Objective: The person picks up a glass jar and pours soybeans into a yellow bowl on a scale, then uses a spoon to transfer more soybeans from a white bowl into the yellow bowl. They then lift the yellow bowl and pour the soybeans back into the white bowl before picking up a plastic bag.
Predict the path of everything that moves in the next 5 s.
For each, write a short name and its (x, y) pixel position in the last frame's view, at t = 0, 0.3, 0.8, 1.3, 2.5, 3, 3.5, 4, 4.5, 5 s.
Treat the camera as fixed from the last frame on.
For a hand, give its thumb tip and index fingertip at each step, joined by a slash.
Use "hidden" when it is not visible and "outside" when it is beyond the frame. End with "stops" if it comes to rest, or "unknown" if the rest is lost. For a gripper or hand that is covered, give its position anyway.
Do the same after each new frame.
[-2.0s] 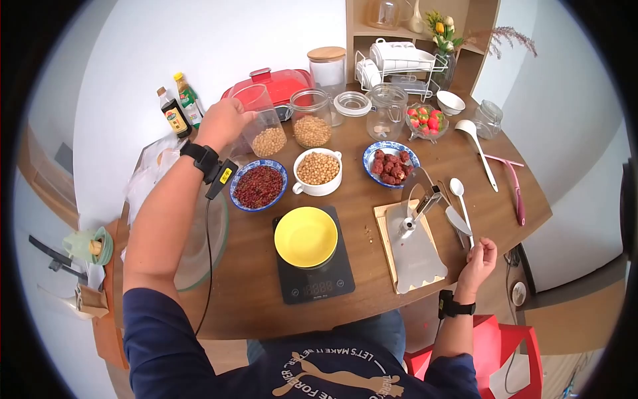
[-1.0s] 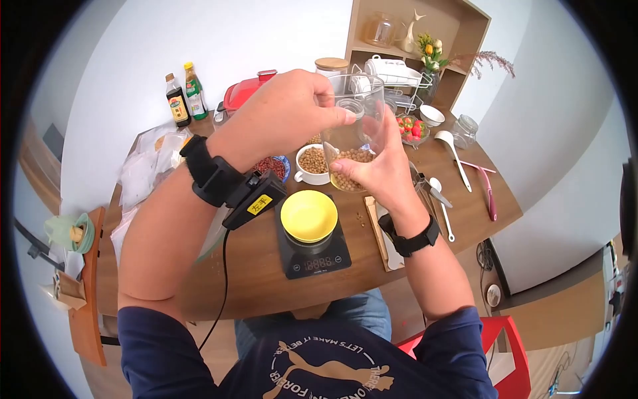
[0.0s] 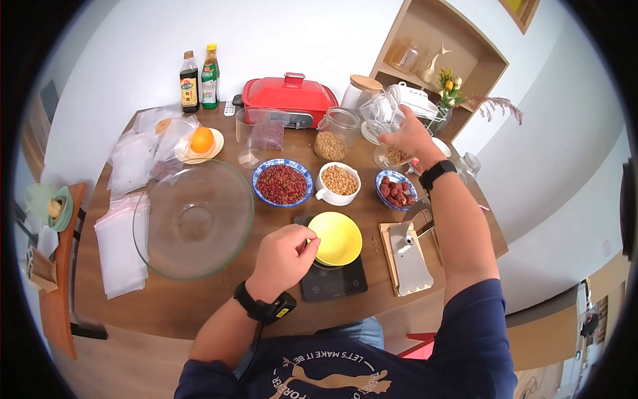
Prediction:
clear plastic cup: (388, 128) (383, 122) (379, 121) (368, 113) (358, 105) (354, 118) (337, 135) (348, 131) (308, 123) (307, 128)
left hand: (315, 241)/(312, 239) (299, 235)/(296, 235) (293, 231)/(289, 232) (290, 229)/(288, 231) (292, 230)/(289, 232) (298, 232)/(295, 226) (325, 132)/(317, 108) (346, 132)/(328, 127) (310, 123)/(295, 119) (311, 128)/(298, 124)
right hand: (382, 139)/(403, 108) (378, 136)/(395, 103) (375, 133)/(383, 99) (374, 131)/(376, 96) (368, 109)/(365, 95) (344, 127)/(368, 98) (338, 179)/(370, 121) (386, 198)/(432, 150) (469, 304)/(472, 285) (474, 281)/(475, 275)

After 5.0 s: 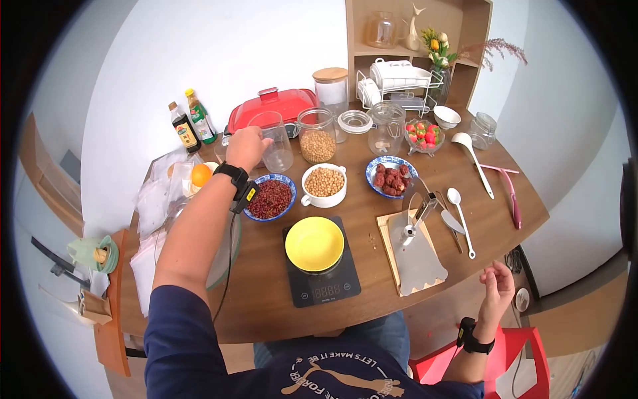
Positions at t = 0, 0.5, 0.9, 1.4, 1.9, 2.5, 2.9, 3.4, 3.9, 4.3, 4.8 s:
left hand: (271, 142)/(259, 142) (274, 144)/(264, 143) (278, 146)/(267, 145) (261, 149)/(254, 141) (244, 224)/(242, 224) (260, 242)/(259, 242) (265, 239)/(265, 237) (262, 247)/(265, 238) stops
right hand: (491, 271)/(493, 263) (488, 273)/(491, 266) (485, 271)/(488, 264) (478, 265)/(481, 260) (484, 252)/(482, 250) (477, 252)/(476, 250) (474, 253)/(474, 251) (473, 257)/(475, 251) (464, 239)/(468, 235) (458, 231)/(462, 228) (471, 225)/(473, 227)

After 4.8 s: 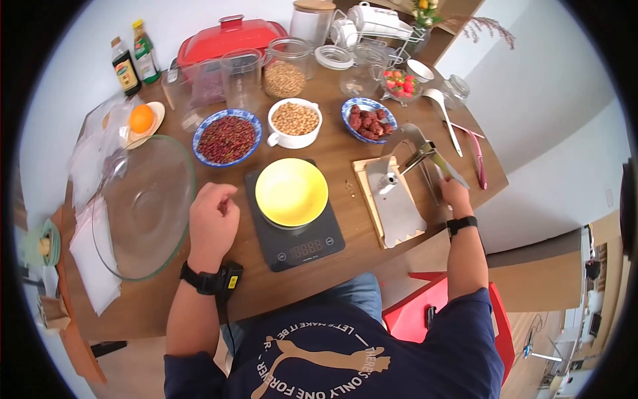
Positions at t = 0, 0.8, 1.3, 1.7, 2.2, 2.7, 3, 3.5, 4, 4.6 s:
small white long-handled spoon: (438, 168) (410, 178) (331, 114) (321, 107) (315, 121) (318, 125) (318, 124) (317, 121) (320, 119) (326, 188)
right hand: (444, 179)/(444, 181) (421, 218)/(414, 214) (365, 131)/(364, 126) (349, 112)/(352, 115) (336, 126)/(340, 129) (338, 134)/(341, 139) (338, 136)/(340, 141) (339, 138)/(341, 143) (346, 141)/(346, 145) (365, 194)/(363, 191)

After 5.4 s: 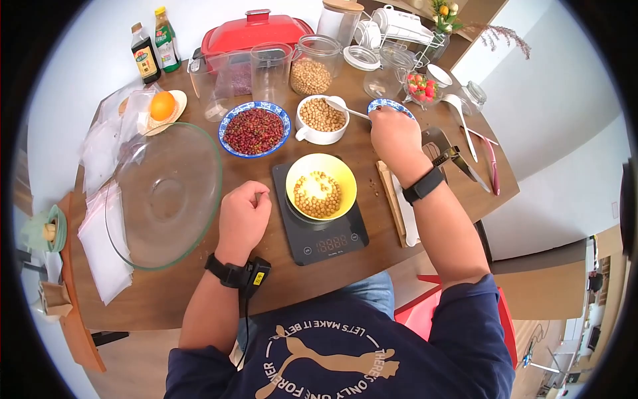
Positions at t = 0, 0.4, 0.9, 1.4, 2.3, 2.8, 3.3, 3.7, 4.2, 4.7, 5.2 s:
small white long-handled spoon: (350, 111) (341, 123) (341, 124) (343, 120) (352, 184) (353, 160) (342, 107) (339, 121) (343, 121) (345, 118) (352, 118)
right hand: (379, 125)/(378, 125) (368, 133)/(367, 134) (361, 135)/(360, 140) (364, 134)/(362, 142) (391, 191)/(386, 186) (402, 176)/(396, 170) (373, 120)/(373, 122) (367, 129)/(364, 132) (365, 132)/(363, 137) (367, 133)/(366, 141) (385, 141)/(379, 148)

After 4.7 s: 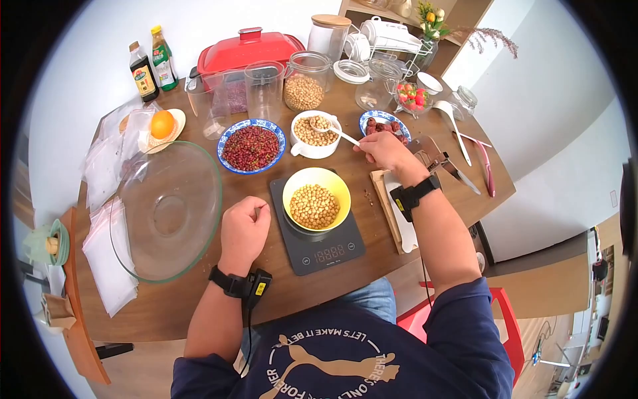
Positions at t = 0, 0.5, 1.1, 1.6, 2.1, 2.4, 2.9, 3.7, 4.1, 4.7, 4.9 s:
small white long-handled spoon: (337, 132) (343, 132) (344, 195) (349, 178) (344, 132) (339, 134) (338, 138) (340, 125) (351, 176) (351, 198) (372, 193)
right hand: (359, 145)/(358, 153) (376, 152)/(370, 159) (388, 203)/(383, 197) (396, 199)/(390, 192) (380, 144)/(375, 144) (367, 145)/(368, 148) (362, 147)/(357, 152) (375, 146)/(365, 148) (396, 194)/(387, 193) (401, 208)/(394, 201) (422, 216)/(414, 210)

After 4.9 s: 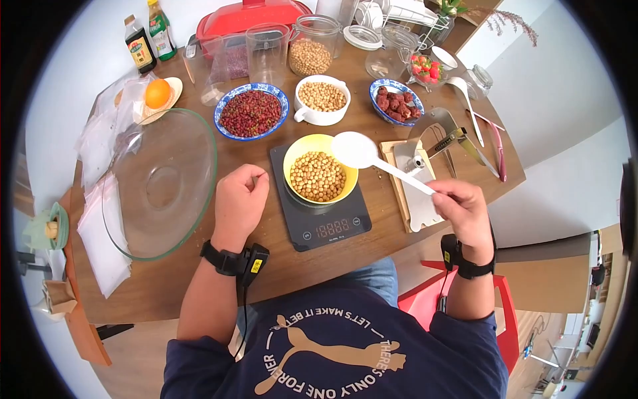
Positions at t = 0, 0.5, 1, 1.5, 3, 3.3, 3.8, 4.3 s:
small white long-handled spoon: (383, 165) (556, 145) (488, 151) (468, 160) (456, 152) stops
right hand: (437, 194)/(429, 187) (542, 197)/(535, 183) (490, 188)/(488, 187) (473, 180)/(471, 181) (466, 182)/(467, 177) stops

